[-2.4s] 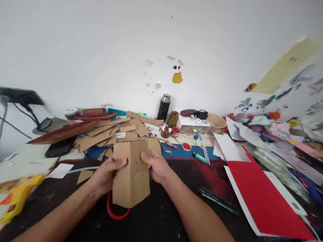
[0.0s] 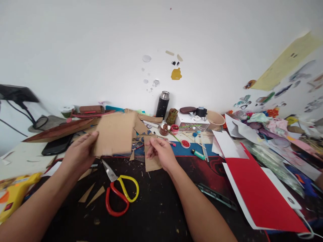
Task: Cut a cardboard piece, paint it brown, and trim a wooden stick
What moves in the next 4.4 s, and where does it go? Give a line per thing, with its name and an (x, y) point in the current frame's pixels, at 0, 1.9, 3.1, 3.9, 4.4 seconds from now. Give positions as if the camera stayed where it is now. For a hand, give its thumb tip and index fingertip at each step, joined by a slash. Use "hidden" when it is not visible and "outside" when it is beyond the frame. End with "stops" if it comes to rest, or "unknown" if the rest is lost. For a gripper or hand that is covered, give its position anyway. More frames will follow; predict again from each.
large creased cardboard piece: (115, 134) (110, 130) (107, 129) (106, 129) (109, 131)
red and yellow scissors: (119, 187) (112, 188) (129, 198) (136, 163) (130, 174)
left hand: (103, 133)/(102, 134) (92, 132)/(89, 136) (97, 134)/(94, 137) (98, 135)/(94, 135) (99, 136)/(95, 133)
right hand: (150, 137)/(146, 146) (117, 193)/(127, 176) (128, 192)/(131, 187) (150, 151)/(129, 154) (125, 170)/(126, 162)

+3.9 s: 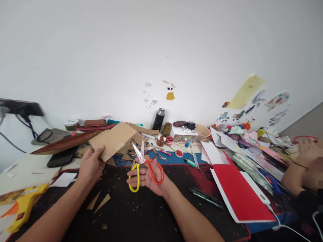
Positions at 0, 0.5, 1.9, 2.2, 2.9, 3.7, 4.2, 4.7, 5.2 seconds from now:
large creased cardboard piece: (113, 141) (116, 142) (123, 146) (123, 147) (122, 146) (123, 146) (123, 146) (125, 148) (127, 149)
red and yellow scissors: (143, 166) (139, 176) (140, 173) (140, 174) (140, 173) (141, 174) (141, 174) (143, 176) (143, 178)
left hand: (106, 145)/(103, 146) (109, 146)/(104, 144) (117, 148)/(113, 144) (118, 149)/(114, 144) (118, 147)/(113, 144) (119, 149)/(114, 146) (119, 148)/(115, 147) unknown
right hand: (153, 157)/(134, 162) (133, 174)/(130, 170) (132, 172)/(131, 167) (132, 172)/(131, 167) (132, 172)/(130, 167) (132, 173)/(131, 169) (131, 174)/(131, 170) (133, 175)/(131, 168) (132, 178)/(130, 169)

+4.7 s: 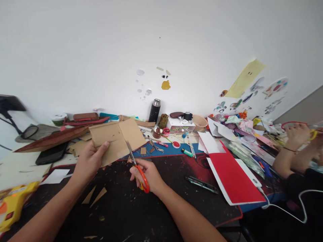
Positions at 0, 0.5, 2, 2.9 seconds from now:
large creased cardboard piece: (118, 141) (120, 143) (124, 146) (121, 146)
right hand: (128, 169)/(127, 161) (127, 172)/(125, 162) (123, 171)/(127, 169) (124, 165)/(133, 173)

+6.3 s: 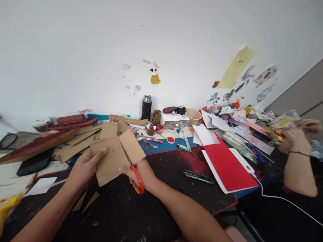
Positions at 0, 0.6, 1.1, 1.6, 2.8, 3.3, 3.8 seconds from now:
red and yellow scissors: (134, 173) (129, 178) (136, 176) (132, 180) (138, 176) stops
right hand: (115, 169)/(126, 177) (111, 180)/(116, 176) (118, 173)/(123, 176) (114, 182)/(117, 168) (129, 172)/(132, 181) (122, 171)/(127, 177) (125, 175)/(123, 174)

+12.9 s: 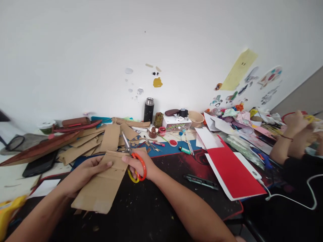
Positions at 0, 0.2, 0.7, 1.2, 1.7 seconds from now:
large creased cardboard piece: (102, 183) (107, 150) (104, 148) (77, 135) (83, 129)
red and yellow scissors: (133, 160) (136, 148) (130, 154) (127, 156) (124, 162)
left hand: (113, 165)/(112, 161) (109, 158)/(110, 150) (112, 149)/(110, 149) (89, 134)/(84, 132) (93, 130)/(92, 131)
right hand: (121, 156)/(130, 162) (127, 140)/(131, 148) (121, 148)/(126, 153) (122, 147)/(112, 153) (115, 154)/(110, 161)

